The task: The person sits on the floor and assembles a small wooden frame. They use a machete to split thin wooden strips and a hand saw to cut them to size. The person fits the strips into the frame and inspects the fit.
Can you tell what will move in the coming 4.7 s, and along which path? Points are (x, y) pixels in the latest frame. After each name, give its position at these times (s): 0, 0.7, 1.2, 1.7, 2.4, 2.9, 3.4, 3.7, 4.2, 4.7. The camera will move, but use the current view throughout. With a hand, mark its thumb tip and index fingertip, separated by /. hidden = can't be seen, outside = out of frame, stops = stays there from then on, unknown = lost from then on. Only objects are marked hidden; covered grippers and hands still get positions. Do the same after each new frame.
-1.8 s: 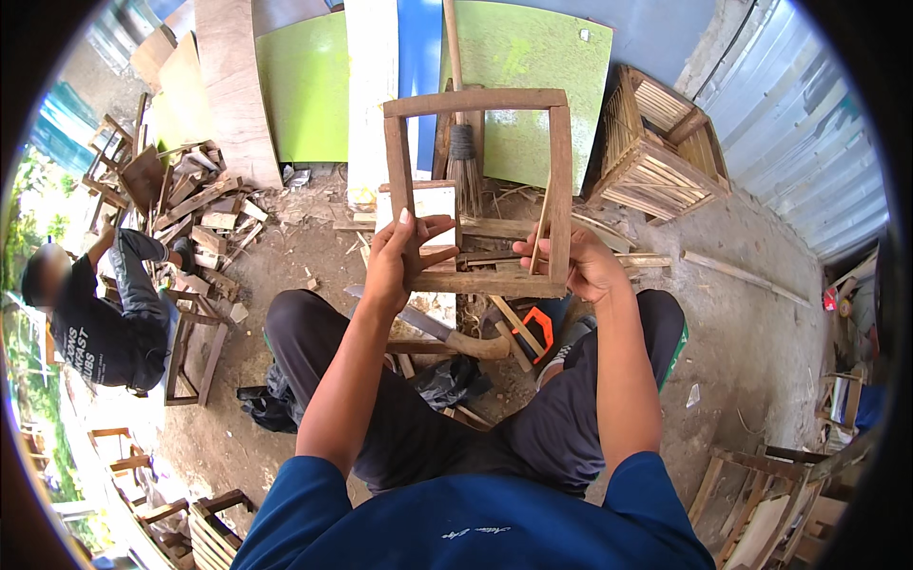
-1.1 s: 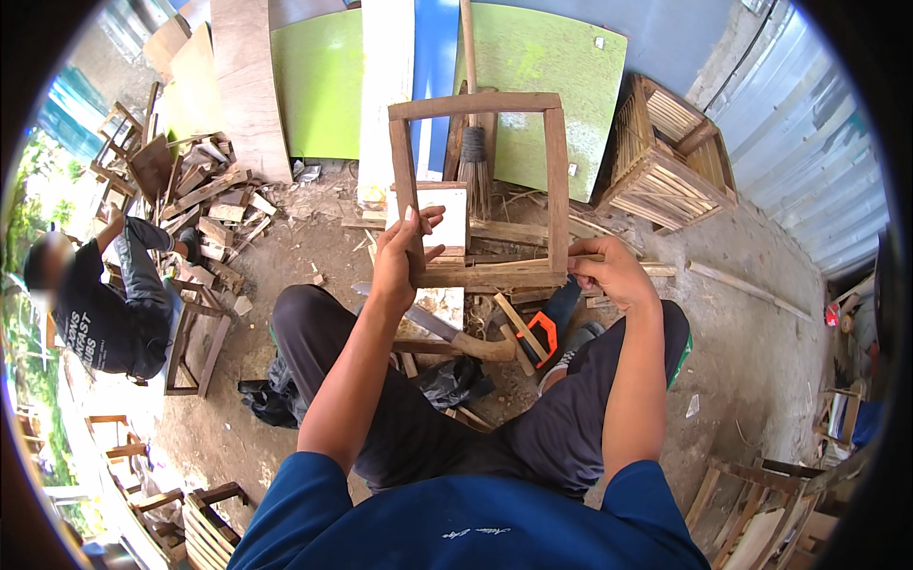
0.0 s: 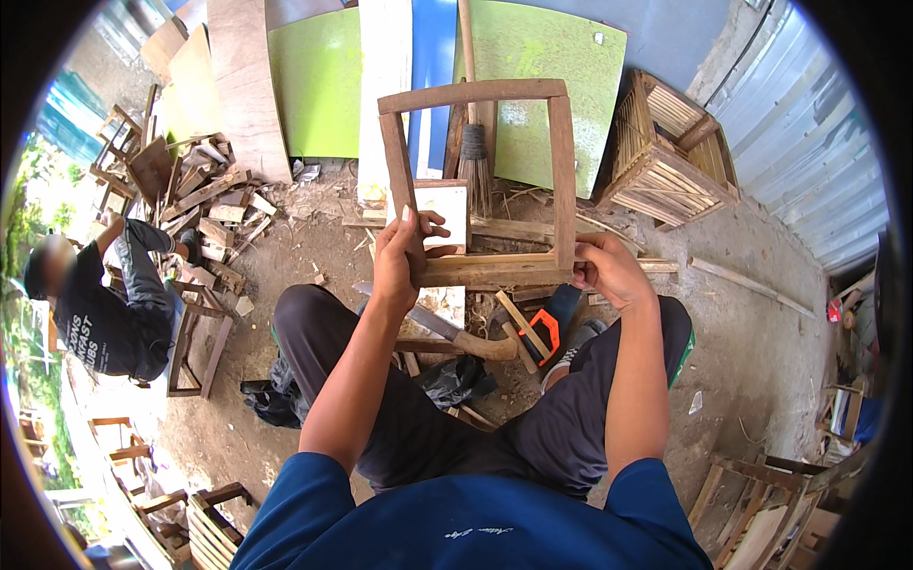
right hand: (570, 246)/(556, 248) (566, 235)/(553, 249) (541, 262)/(544, 258) (545, 258)/(547, 258) (567, 261)/(555, 255) (567, 250)/(554, 253) (568, 257)/(552, 257) (570, 261)/(551, 256) (571, 232)/(553, 241) (550, 264)/(551, 271)

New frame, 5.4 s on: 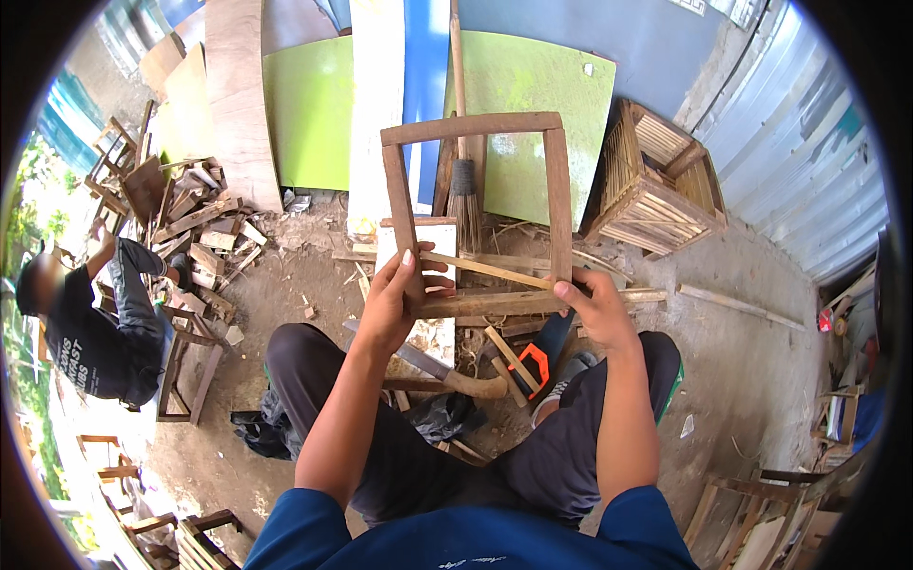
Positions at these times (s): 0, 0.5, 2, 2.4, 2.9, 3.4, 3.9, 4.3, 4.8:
square wooden frame: (481, 214) (470, 218) (480, 331) (479, 317) (475, 323) stops
thin bamboo strip: (495, 271) (482, 284) (493, 283) (496, 245) (490, 263) stops
left hand: (405, 247)/(431, 251) (387, 244)/(415, 268) (411, 270)/(427, 249) (405, 256)/(411, 230) (402, 256)/(411, 234) (406, 258)/(402, 234) (409, 259)/(407, 238) (418, 262)/(410, 238) (402, 258)/(397, 235)
right hand: (554, 283)/(546, 284) (537, 293)/(533, 291) (564, 290)/(558, 260) (582, 264)/(579, 248) (558, 270)/(556, 260) (554, 271)/(552, 260) (555, 271)/(552, 262) (552, 271)/(549, 262) (569, 258)/(563, 243)

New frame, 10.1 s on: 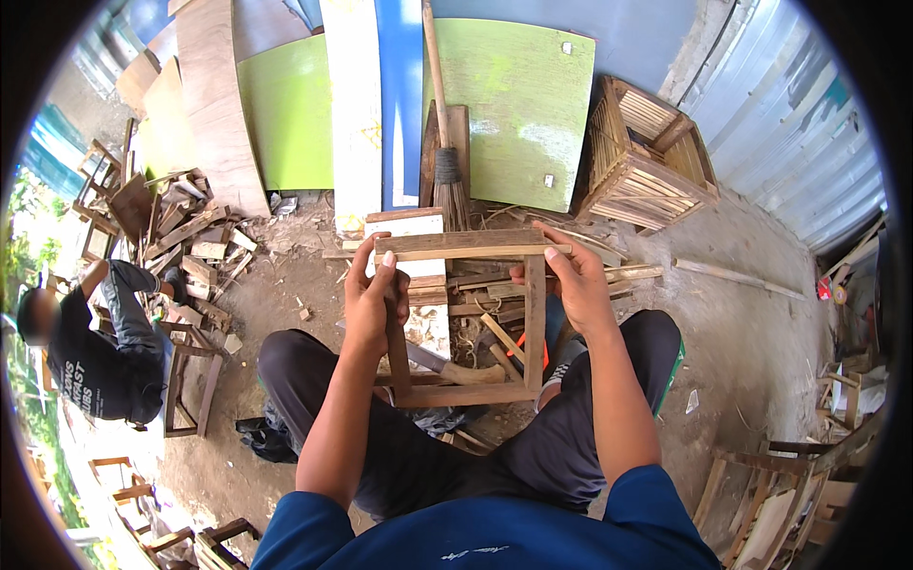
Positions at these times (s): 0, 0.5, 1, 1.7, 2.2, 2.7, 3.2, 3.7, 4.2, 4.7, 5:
right hand: (548, 248)/(535, 224) (545, 252)/(533, 224) (538, 265)/(540, 260) stops

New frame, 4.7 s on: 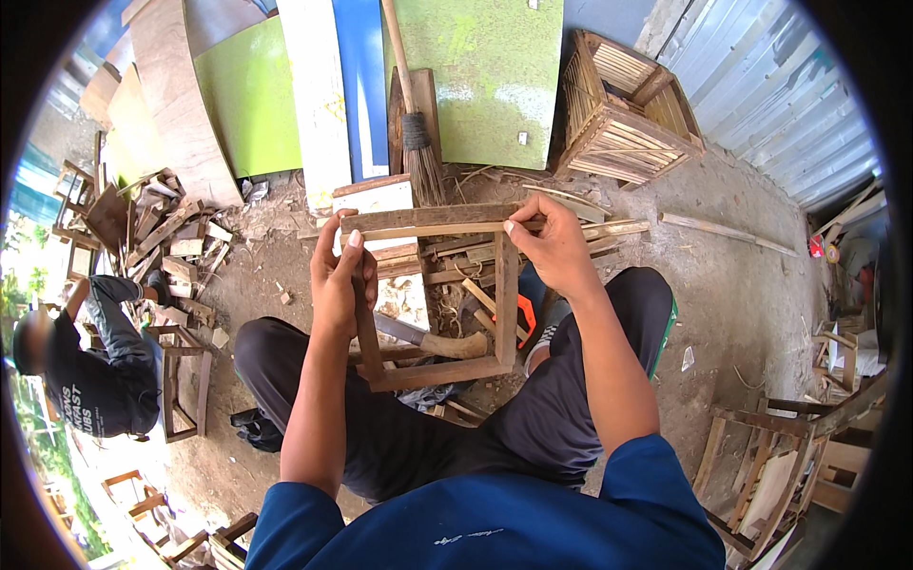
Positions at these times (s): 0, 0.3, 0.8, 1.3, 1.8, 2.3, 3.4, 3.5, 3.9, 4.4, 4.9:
left hand: (357, 233)/(356, 211) (357, 234)/(356, 212) (359, 233)/(354, 208) (360, 234)/(356, 210) (360, 234)/(356, 211) (359, 235)/(356, 210) (359, 236)/(356, 212) (360, 236)/(356, 212) (352, 240)/(346, 211) (335, 242)/(337, 218) (337, 244)/(337, 218)
right hand: (506, 226)/(515, 227) (508, 226)/(515, 226) (514, 220)/(515, 217) (511, 223)/(515, 221) (511, 226)/(515, 222) (512, 225)/(517, 224) (511, 229)/(518, 229) (512, 230)/(518, 230) (512, 232)/(518, 231) (522, 245)/(523, 231) (520, 244)/(527, 228)

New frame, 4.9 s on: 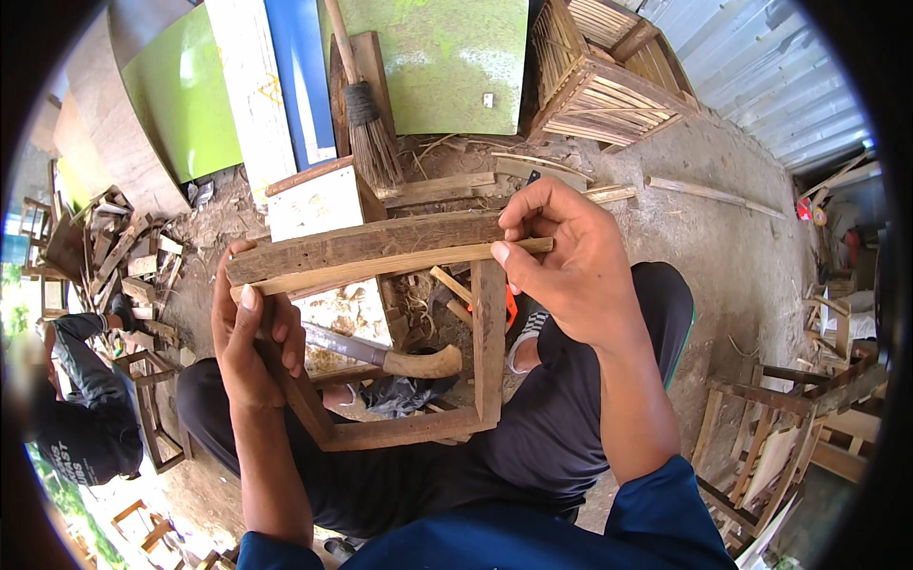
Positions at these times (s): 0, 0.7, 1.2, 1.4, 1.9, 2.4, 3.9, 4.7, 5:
square wooden frame: (385, 331) (387, 316) (381, 236) (408, 209) (430, 205) (417, 229) hidden (431, 216) (431, 216)
thin bamboo strip: (391, 264) (409, 224) (468, 168) (512, 173) (570, 179) (577, 170) (494, 238) (336, 264) (322, 289)
left hand: (246, 280)/(251, 238) (242, 258)/(259, 227) (272, 204)/(282, 211) (322, 159)/(315, 164) (392, 153)/(376, 149) (380, 196)/(361, 198) (539, 227)/(518, 214) (356, 251)/(351, 250) (353, 265)/(350, 264)
right hand: (494, 249)/(502, 228) (530, 210)/(528, 189) (586, 172)/(584, 157) (618, 170)/(612, 151) (654, 176)/(645, 158) (654, 165)/(648, 149) (588, 204)/(587, 186) (498, 250)/(508, 255) (489, 328)/(495, 318)

